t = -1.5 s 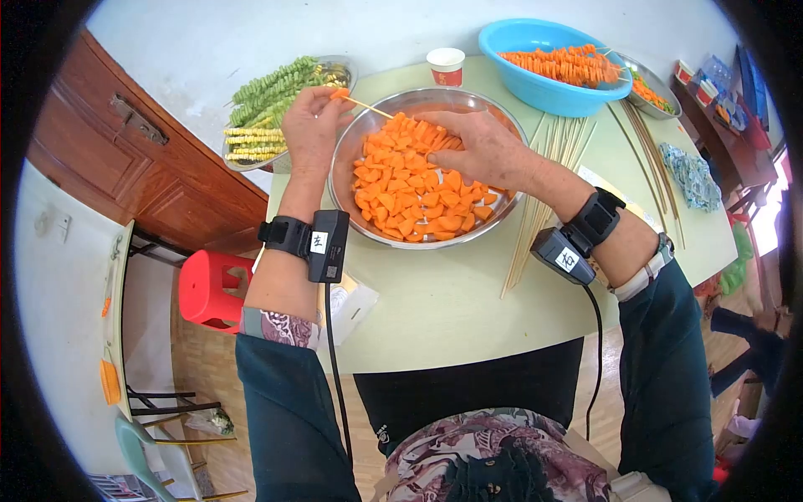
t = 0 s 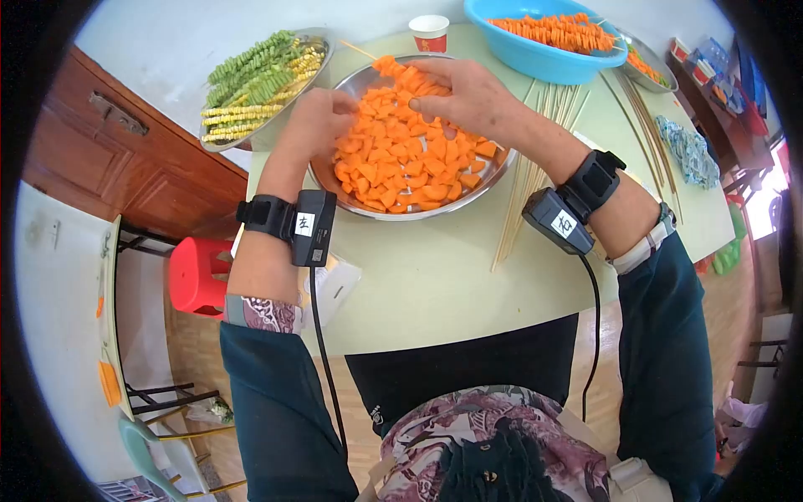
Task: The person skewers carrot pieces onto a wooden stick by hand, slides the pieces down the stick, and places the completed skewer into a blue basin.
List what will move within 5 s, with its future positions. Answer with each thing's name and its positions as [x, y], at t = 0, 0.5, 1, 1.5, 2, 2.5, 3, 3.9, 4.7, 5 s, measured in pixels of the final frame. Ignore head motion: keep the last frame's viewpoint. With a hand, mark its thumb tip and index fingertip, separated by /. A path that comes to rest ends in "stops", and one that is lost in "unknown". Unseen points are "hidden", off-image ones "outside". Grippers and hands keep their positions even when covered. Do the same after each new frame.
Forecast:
wooden skewer with carrot pieces: [418, 83] [415, 87] [412, 88] [420, 80] [417, 81] [406, 98] [405, 102] [407, 103] [407, 99] [410, 93]
carrot piece: hidden hidden hidden hidden hidden [325, 71] [318, 72] [322, 72] [327, 65] [373, 78]
left hand: [349, 118]/[352, 105] [351, 143]/[351, 133] [356, 140]/[357, 129] [360, 142]/[357, 134] [360, 113]/[359, 116] [323, 75]/[323, 73] [319, 74]/[319, 71] [320, 73]/[318, 69] [324, 70]/[326, 63] [363, 80]/[370, 72]
right hand: [419, 103]/[407, 66] [419, 109]/[412, 74] [417, 109]/[406, 74] [423, 100]/[411, 64] [423, 101]/[407, 63] [418, 122]/[399, 80] [418, 125]/[400, 82] [419, 126]/[401, 83] [419, 121]/[408, 85] [416, 116]/[409, 83]

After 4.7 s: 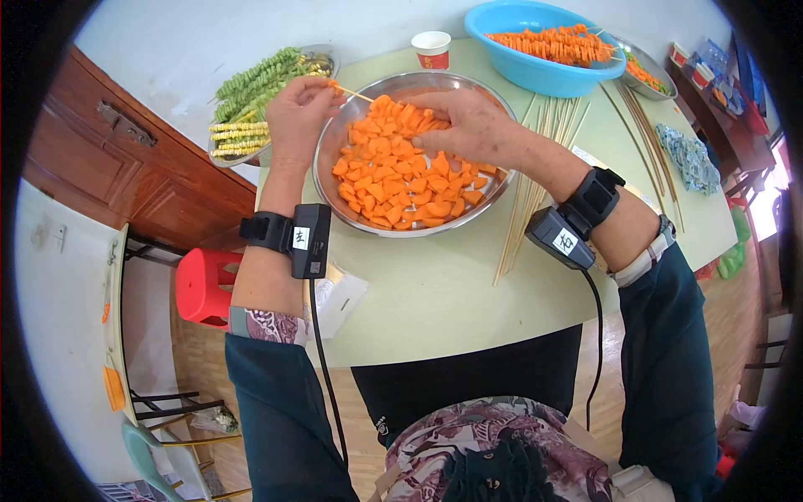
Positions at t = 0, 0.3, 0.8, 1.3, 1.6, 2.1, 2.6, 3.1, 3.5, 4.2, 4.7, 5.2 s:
carrot piece: [333, 84] [378, 97] hidden hidden hidden hidden hidden hidden hidden hidden hidden hidden
left hand: [329, 90]/[332, 82] [368, 99]/[374, 91] [352, 134]/[353, 127] [345, 173]/[354, 156] [360, 151]/[356, 150] [337, 103]/[340, 103] [328, 96]/[332, 91] [327, 97]/[329, 91] [336, 102]/[339, 103] [333, 91]/[331, 84] stops
right hand: [422, 140]/[411, 105] [419, 135]/[412, 102] [427, 132]/[415, 96] [425, 132]/[412, 94] [425, 134]/[411, 98] [419, 151]/[397, 114] [431, 140]/[407, 104] stops

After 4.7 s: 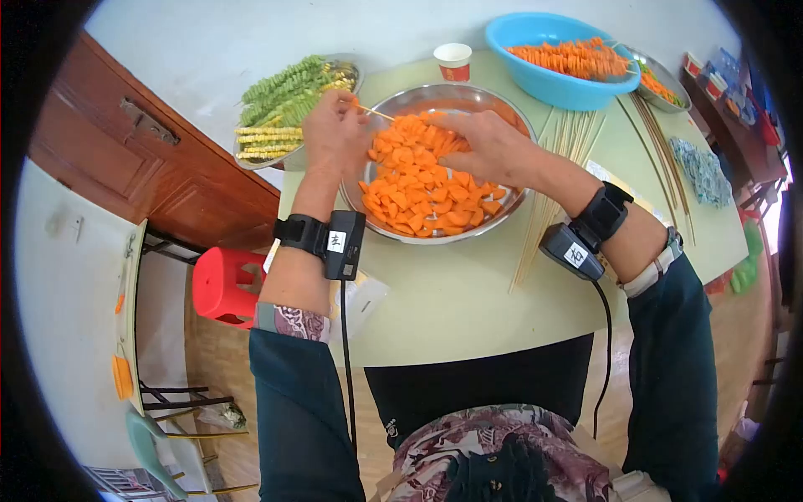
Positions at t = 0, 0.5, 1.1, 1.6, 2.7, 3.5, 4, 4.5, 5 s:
wooden skewer with carrot pieces: [429, 136] [433, 137] [434, 131] [444, 119] [438, 123] [430, 136] [431, 136] [434, 136] [437, 131]
carrot piece: [353, 103] [358, 103] [399, 113] [409, 99] hidden hidden hidden hidden hidden
carrot piece: hidden hidden hidden hidden hidden [350, 103] [353, 101] [387, 111] [401, 113]
left hand: [353, 107]/[354, 100] [355, 108]/[355, 100] [387, 117]/[393, 108] [387, 113]/[384, 87] [387, 146]/[389, 144] [349, 106]/[350, 101] [353, 107]/[353, 102] [385, 114]/[387, 109] [393, 116]/[398, 105]
right hand: [446, 156]/[435, 122] [450, 160]/[432, 122] [444, 154]/[433, 122] [450, 141]/[443, 109] [450, 144]/[441, 110] [445, 160]/[433, 122] [447, 159]/[431, 118] [448, 159]/[434, 121] [444, 151]/[427, 113]

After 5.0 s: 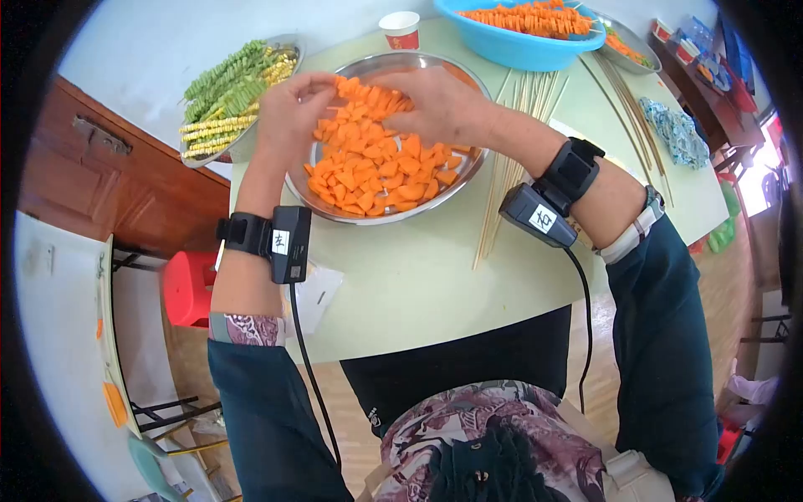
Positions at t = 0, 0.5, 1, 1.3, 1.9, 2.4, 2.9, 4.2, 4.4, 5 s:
left hand: [331, 88]/[337, 77] [338, 135]/[347, 119] [333, 154]/[341, 135] [332, 155]/[330, 144] [328, 135]/[334, 135] [334, 154]/[338, 142] [334, 135]/[332, 133] [296, 90]/[294, 84] [299, 92]/[296, 84] [305, 94]/[303, 87]
right hand: [387, 119]/[367, 80] [394, 111]/[381, 73] [391, 116]/[377, 80] [389, 115]/[372, 78] [389, 115]/[372, 76] [389, 116]/[370, 77] [393, 123]/[385, 89] [395, 128]/[372, 90] [396, 130]/[374, 92] [397, 129]/[379, 94]

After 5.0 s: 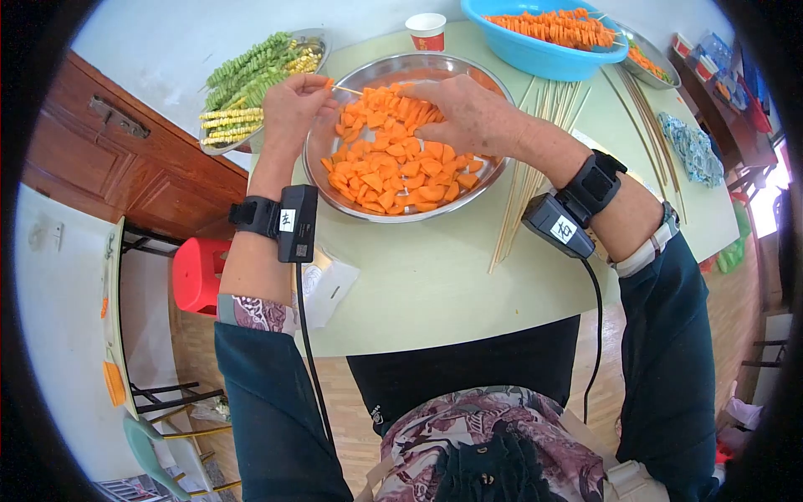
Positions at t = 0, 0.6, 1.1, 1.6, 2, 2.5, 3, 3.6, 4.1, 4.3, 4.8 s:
carrot piece: [329, 84] [364, 88] hidden hidden hidden hidden hidden hidden hidden hidden hidden
carrot piece: hidden hidden hidden hidden [351, 100] [329, 87] [327, 86] [329, 86] [358, 86] [363, 89] [368, 91]
left hand: [330, 88]/[328, 81] [355, 90]/[359, 80] [343, 99]/[347, 87] [363, 138]/[375, 119] [351, 104]/[352, 100] [323, 85]/[324, 80] [323, 85]/[323, 81] [326, 87]/[325, 81] [352, 87]/[354, 80] [357, 89]/[362, 83] [359, 89]/[365, 83]
right hand: [421, 130]/[405, 94] [420, 124]/[400, 84] [426, 113]/[409, 75] [428, 118]/[411, 83] [423, 119]/[404, 79] [423, 128]/[402, 89] stops

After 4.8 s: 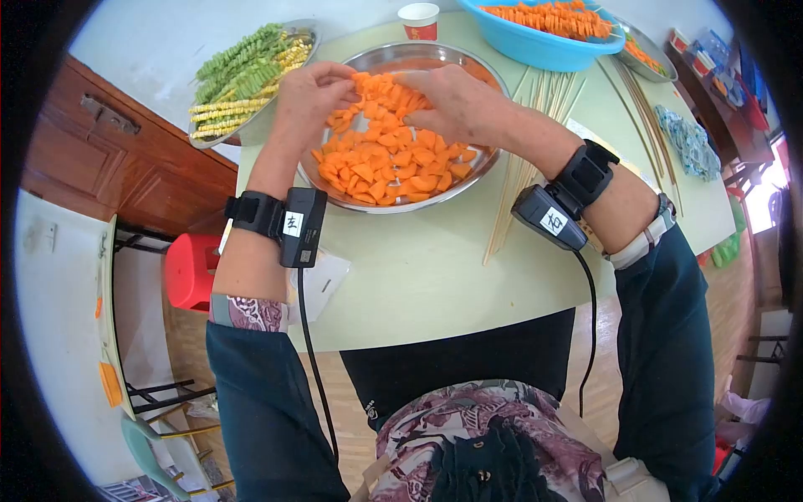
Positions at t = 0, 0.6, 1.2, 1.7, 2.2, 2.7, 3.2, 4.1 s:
left hand: [350, 78]/[356, 72] [364, 165]/[369, 147] [355, 121]/[356, 121] [317, 77]/[317, 66] [306, 73]/[305, 64] [305, 74]/[304, 70] [309, 73]/[308, 69] [319, 73]/[317, 67]
right hand: [414, 116]/[399, 80] [421, 114]/[404, 78] [418, 114]/[403, 79] [407, 114]/[382, 73] [410, 120]/[390, 81] [412, 120]/[393, 80] [410, 118]/[390, 78] [414, 120]/[396, 83]

